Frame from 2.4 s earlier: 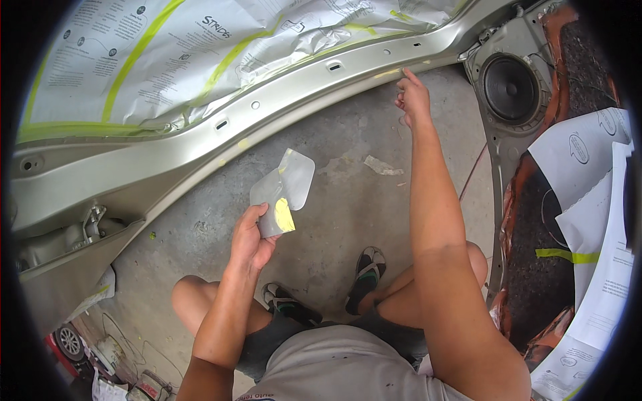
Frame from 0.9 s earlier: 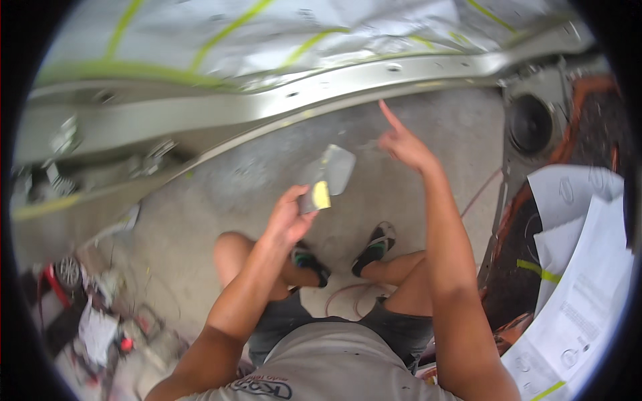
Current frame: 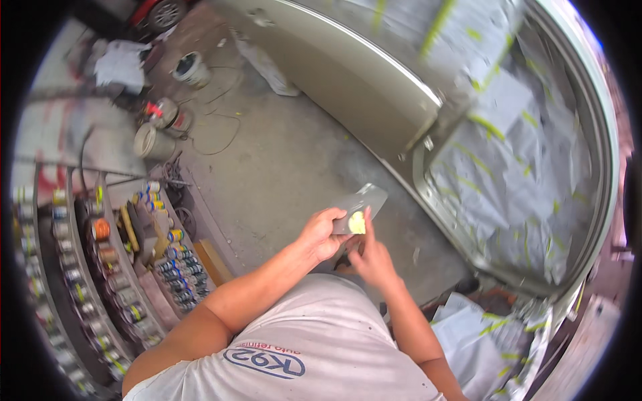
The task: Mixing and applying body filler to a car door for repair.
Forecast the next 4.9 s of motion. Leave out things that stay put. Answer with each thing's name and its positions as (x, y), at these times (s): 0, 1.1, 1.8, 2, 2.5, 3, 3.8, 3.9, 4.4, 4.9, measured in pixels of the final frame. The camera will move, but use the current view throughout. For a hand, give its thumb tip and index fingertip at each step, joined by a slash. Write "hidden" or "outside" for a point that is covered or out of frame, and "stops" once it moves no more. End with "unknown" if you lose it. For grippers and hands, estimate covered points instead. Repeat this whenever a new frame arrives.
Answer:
metal spreaders with yellow body filler: (359, 210) (175, 127) (151, 73) (164, 64) (167, 45) (169, 27) (180, 9) (181, 7) (196, 10) (199, 39)
silver rear car door with masked window: (361, 75) (361, 75) (361, 75) (361, 75) (361, 75) (361, 42) (321, 20) (309, 13) (199, 16) outside
left hand: (340, 211)/(346, 210) (161, 136)/(165, 134) (143, 78)/(146, 78) (153, 70)/(156, 70) (158, 49)/(162, 48) (160, 31)/(164, 30) (171, 11)/(175, 11) (173, 9)/(178, 8) (188, 8)/(196, 8) (194, 31)/(202, 36)
right hand: (354, 252)/(366, 210) (182, 152)/(169, 127) (165, 76)/(161, 59) (161, 71)/(158, 54) (156, 57)/(160, 49) outside outside outside (155, 32)/(154, 22) (182, 60)/(191, 55)

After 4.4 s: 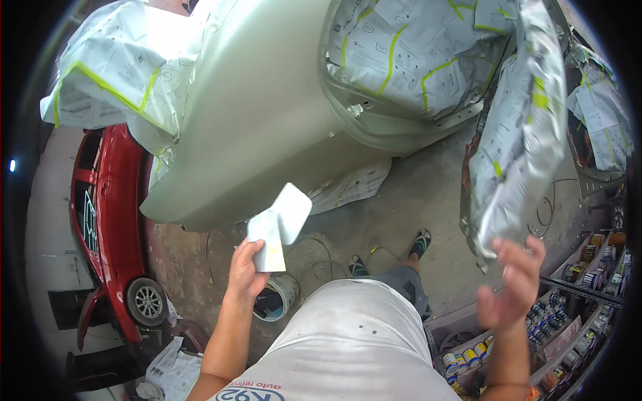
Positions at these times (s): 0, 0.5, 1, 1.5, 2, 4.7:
metal spreaders with yellow body filler: (278, 228) (382, 228) (389, 221) (415, 163) (420, 116) (451, 163)
left hand: (262, 242)/(268, 228) (365, 233)/(370, 224) (374, 227)/(378, 219) (397, 165)/(406, 160) (399, 115)/(410, 113) (444, 162)/(446, 163)
right hand: (478, 277)/(502, 259) (493, 233)/(504, 209) (513, 189)/(521, 167) unknown

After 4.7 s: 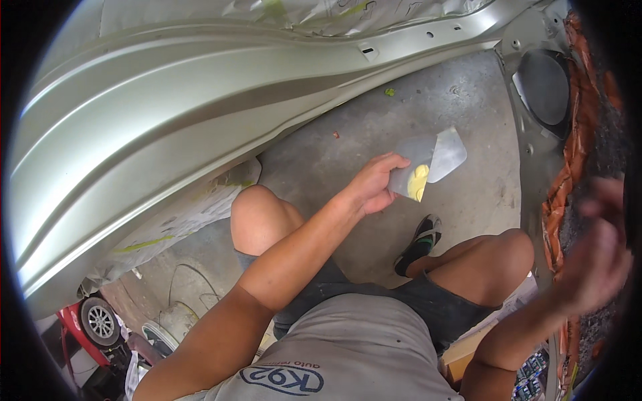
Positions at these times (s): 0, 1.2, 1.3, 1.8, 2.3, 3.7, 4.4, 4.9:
metal spreaders with yellow body filler: (427, 163) (391, 166) (390, 171) (389, 173) (388, 171) (387, 171) (393, 171) (393, 170)
left hand: (406, 160)/(413, 159) (378, 166)/(382, 162) (377, 170)/(380, 167) (376, 173)/(381, 171) (375, 171)/(379, 168) (381, 166)/(382, 161) (387, 168)/(391, 164) (387, 167)/(393, 161)
right hand: (568, 206)/(581, 164) (447, 94)/(445, 77) (439, 81)/(438, 65) (438, 60)/(438, 48) (422, 71)/(426, 54) (432, 98)/(430, 75) (220, 260)/(153, 246) (225, 242)/(176, 192)

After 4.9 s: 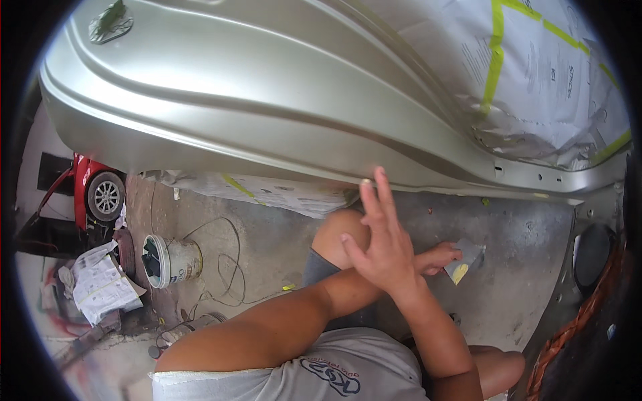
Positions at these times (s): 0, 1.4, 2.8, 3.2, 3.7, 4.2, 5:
metal spreaders with yellow body filler: (462, 261) (462, 255) (468, 257) (454, 144) (398, 98) (384, 84) (472, 217)
left hand: (461, 256)/(465, 255) (460, 246)/(460, 245) (459, 253)/(465, 252) (403, 164)/(443, 139) (331, 114)/(383, 74) (345, 112)/(374, 56) (462, 224)/(474, 202)
right hand: (349, 237)/(364, 181) (379, 231)/(420, 184) (259, 142)/(203, 65) (532, 337)/(587, 265) (535, 248)/(480, 186) (511, 258)/(450, 190) (171, 116)/(143, 98)

